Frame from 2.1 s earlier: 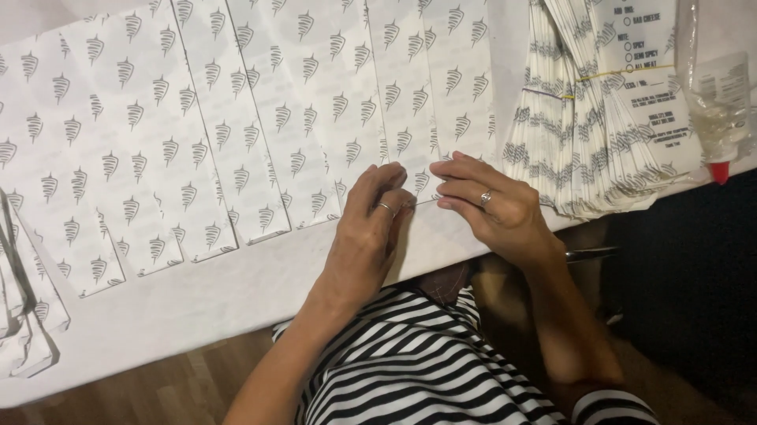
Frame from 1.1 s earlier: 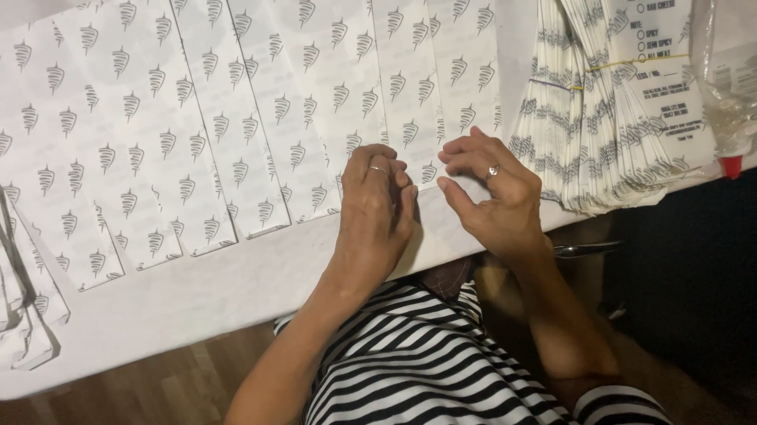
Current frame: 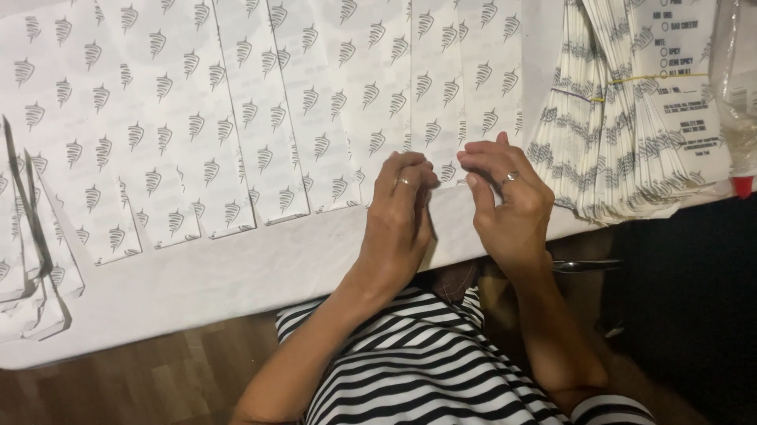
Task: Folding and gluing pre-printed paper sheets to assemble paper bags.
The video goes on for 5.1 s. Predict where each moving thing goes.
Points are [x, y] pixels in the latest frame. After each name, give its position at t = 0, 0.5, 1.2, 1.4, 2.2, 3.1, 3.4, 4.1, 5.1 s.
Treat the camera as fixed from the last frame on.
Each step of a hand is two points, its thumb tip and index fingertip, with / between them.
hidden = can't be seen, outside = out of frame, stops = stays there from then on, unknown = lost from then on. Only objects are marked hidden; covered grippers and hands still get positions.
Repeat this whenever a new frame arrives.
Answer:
white printed paper bag: [378, 80] [377, 94] [380, 96] [381, 95] [382, 94] [390, 84] stops
white printed paper bag: [316, 92] [316, 92] [316, 92] [316, 92] [316, 92] [316, 92] [320, 101] [325, 102] [328, 104]
left hand: [425, 189]/[432, 186] [377, 210]/[377, 205] [378, 205]/[373, 211] [375, 200]/[373, 208] [395, 191]/[374, 181] [350, 215]/[344, 201] [326, 213]/[323, 204] [328, 209]/[323, 212] [337, 196]/[317, 189]
right hand: [465, 169]/[461, 161] [402, 208]/[401, 197] [406, 199]/[411, 200] [403, 193]/[412, 197] [406, 190]/[407, 182] [387, 194]/[383, 182] [350, 213]/[350, 196] [355, 203]/[363, 207] [350, 197]/[347, 191]

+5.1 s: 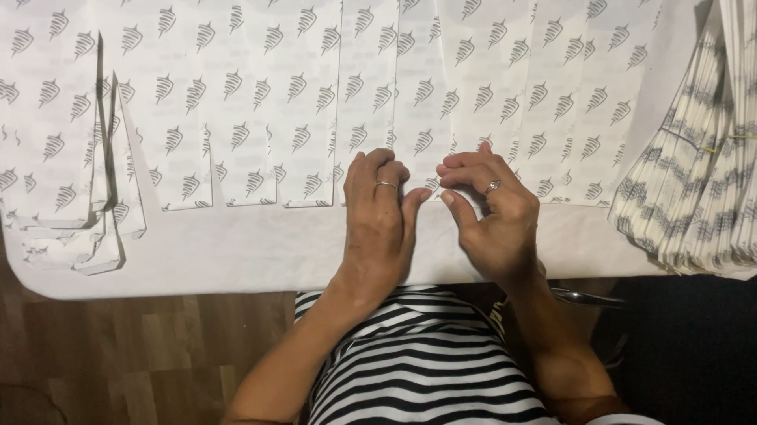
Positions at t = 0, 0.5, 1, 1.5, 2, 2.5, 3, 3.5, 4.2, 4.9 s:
white printed paper bag: [422, 90] [425, 88] [421, 71] stops
white printed paper bag: [367, 92] [367, 92] [369, 84] [368, 71] [367, 70] [367, 68] [362, 69] stops
white printed paper bag: [310, 92] [310, 92] [310, 92] [310, 92] [310, 92] [310, 92] [310, 92] [310, 92] [304, 72] [306, 74]
left hand: [425, 187]/[403, 175] [413, 196]/[414, 181] [357, 206]/[353, 191] [352, 204]/[347, 198] [350, 194]/[345, 194] [347, 188]/[339, 186] [352, 184]/[338, 174] [342, 182]/[341, 169] [291, 202]/[288, 187] [296, 202]/[294, 198]
right hand: [439, 191]/[441, 184] [445, 190]/[442, 185] [376, 204]/[376, 193] [375, 201]/[380, 196] [378, 193]/[382, 196] [370, 182]/[378, 179] [372, 182]/[373, 176] [356, 185]/[371, 171] [319, 200]/[317, 188] [319, 205]/[324, 197]

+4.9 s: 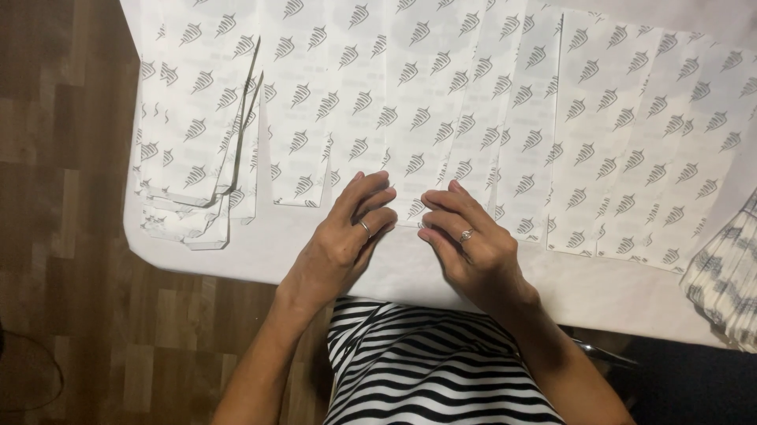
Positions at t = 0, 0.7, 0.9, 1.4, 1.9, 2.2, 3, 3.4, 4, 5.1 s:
left hand: [396, 223]/[394, 219] [396, 221]/[391, 211] [393, 219]/[389, 210] [398, 224]/[392, 216] [396, 222]/[390, 217] [393, 216]/[387, 217] [388, 209]/[386, 198] [384, 203]/[386, 195] [394, 201]/[387, 187] [349, 209]/[343, 204]
right hand: [417, 230]/[423, 224] [417, 226]/[421, 222] [416, 228]/[422, 220] [422, 223]/[425, 217] [419, 225]/[422, 222] [421, 220]/[423, 222] [409, 212]/[419, 200] [419, 210]/[421, 203] [413, 208]/[420, 200] [370, 211]/[374, 206]

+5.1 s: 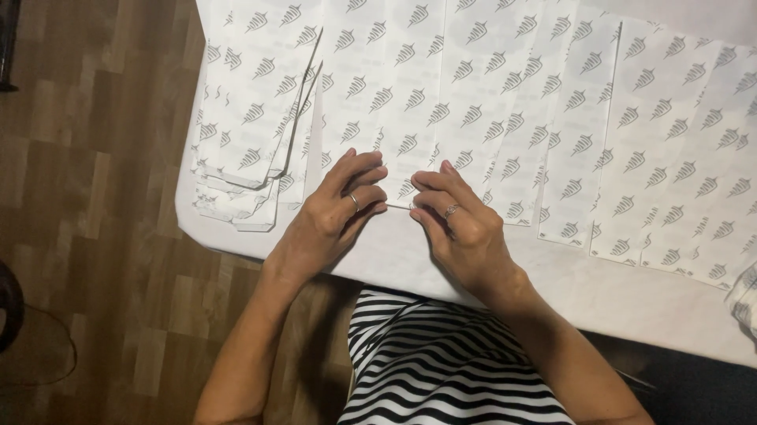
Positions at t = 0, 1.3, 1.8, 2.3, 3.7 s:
left hand: [389, 205]/[383, 200] [381, 185]/[377, 178] [379, 184]/[378, 176] [334, 191]/[331, 177] [325, 179]/[317, 182]
right hand: [409, 209]/[413, 204] [416, 194]/[413, 185] [404, 190]/[411, 179] [375, 198]/[373, 183] [351, 181]/[361, 189]

